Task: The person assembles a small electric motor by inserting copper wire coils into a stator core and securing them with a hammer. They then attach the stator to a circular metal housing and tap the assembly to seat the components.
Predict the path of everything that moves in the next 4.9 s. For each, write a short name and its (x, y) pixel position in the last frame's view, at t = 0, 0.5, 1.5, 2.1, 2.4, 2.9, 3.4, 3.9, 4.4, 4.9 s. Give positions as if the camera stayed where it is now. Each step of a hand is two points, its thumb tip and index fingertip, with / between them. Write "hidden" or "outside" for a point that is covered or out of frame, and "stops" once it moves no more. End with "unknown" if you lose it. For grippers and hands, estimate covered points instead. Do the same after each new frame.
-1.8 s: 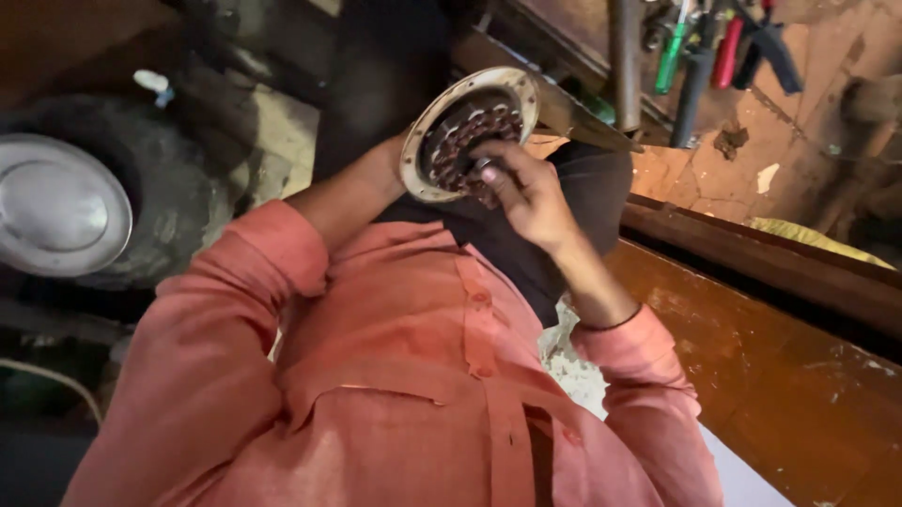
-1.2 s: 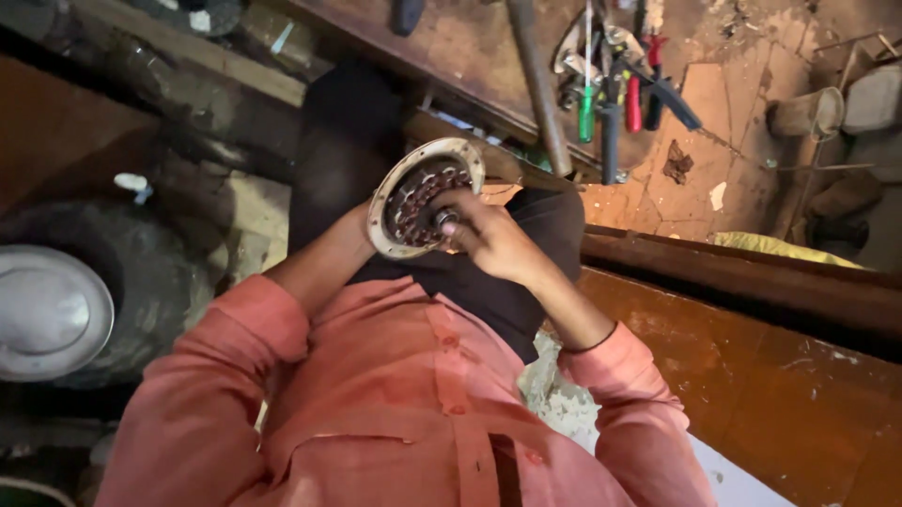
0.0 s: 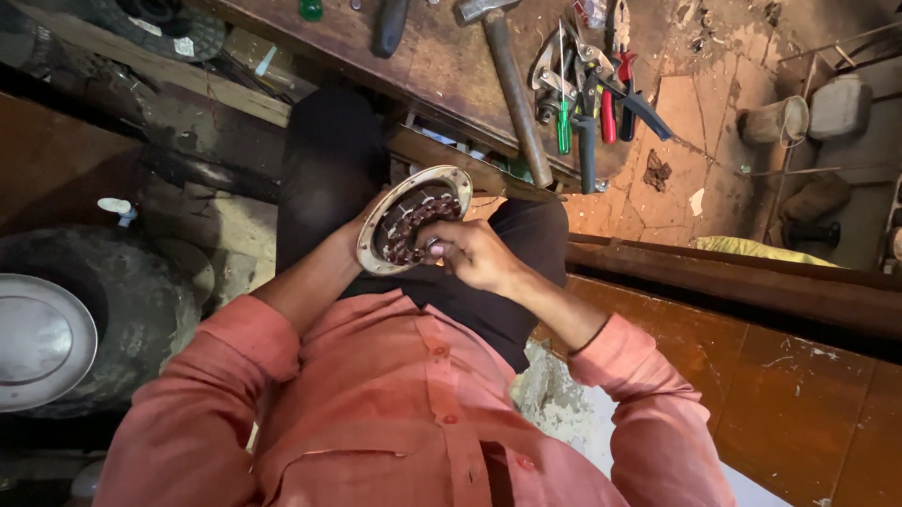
right hand: (450, 251)/(421, 242) (455, 259)/(422, 246) (445, 250)/(427, 242) (451, 256)/(417, 243) (458, 260)/(421, 250) (457, 273)/(418, 253) (464, 261)/(425, 246) (445, 249)/(421, 243) stops

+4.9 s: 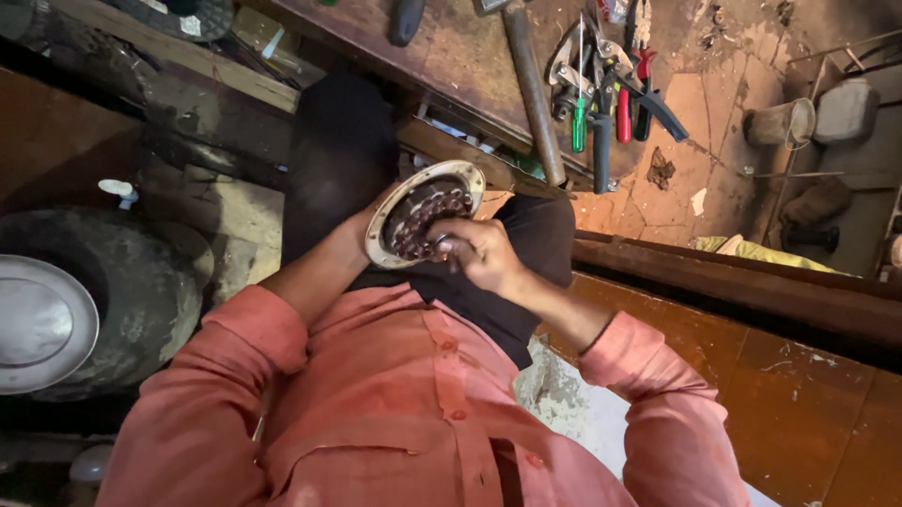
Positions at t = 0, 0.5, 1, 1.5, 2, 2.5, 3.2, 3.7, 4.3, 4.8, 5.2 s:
right hand: (450, 239)/(432, 233) (445, 241)/(431, 235) (451, 226)/(440, 215) (454, 255)/(426, 241) (443, 243)/(425, 234) (463, 251)/(425, 240) (458, 255)/(423, 240) (461, 266)/(425, 245) (438, 243)/(423, 244) stops

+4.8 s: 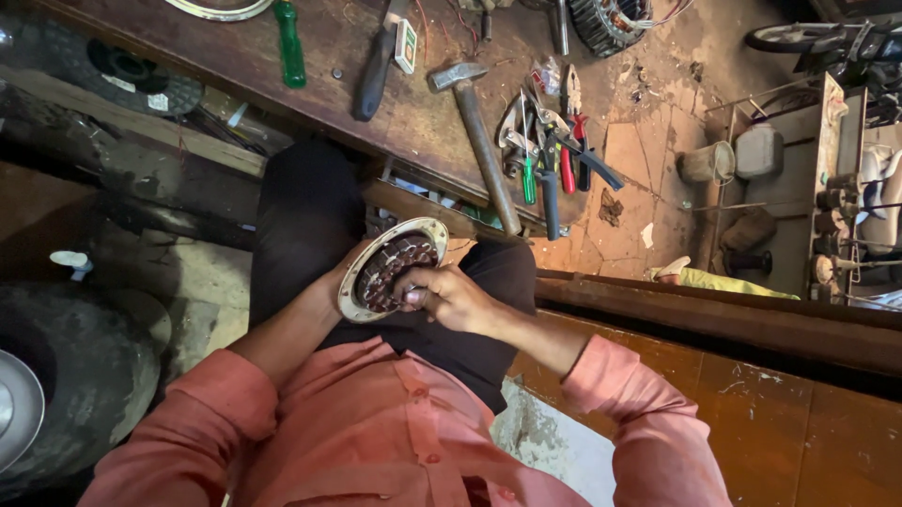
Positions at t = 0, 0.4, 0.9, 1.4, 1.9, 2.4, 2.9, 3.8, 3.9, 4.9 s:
right hand: (408, 294)/(395, 293) (410, 289)/(400, 289) (426, 299)/(395, 287) (438, 306)/(398, 289) (410, 294)/(395, 291) (410, 291)/(397, 287) (429, 298)/(396, 288) (410, 290)/(395, 288) (413, 294)/(396, 290) (411, 275)/(401, 268)

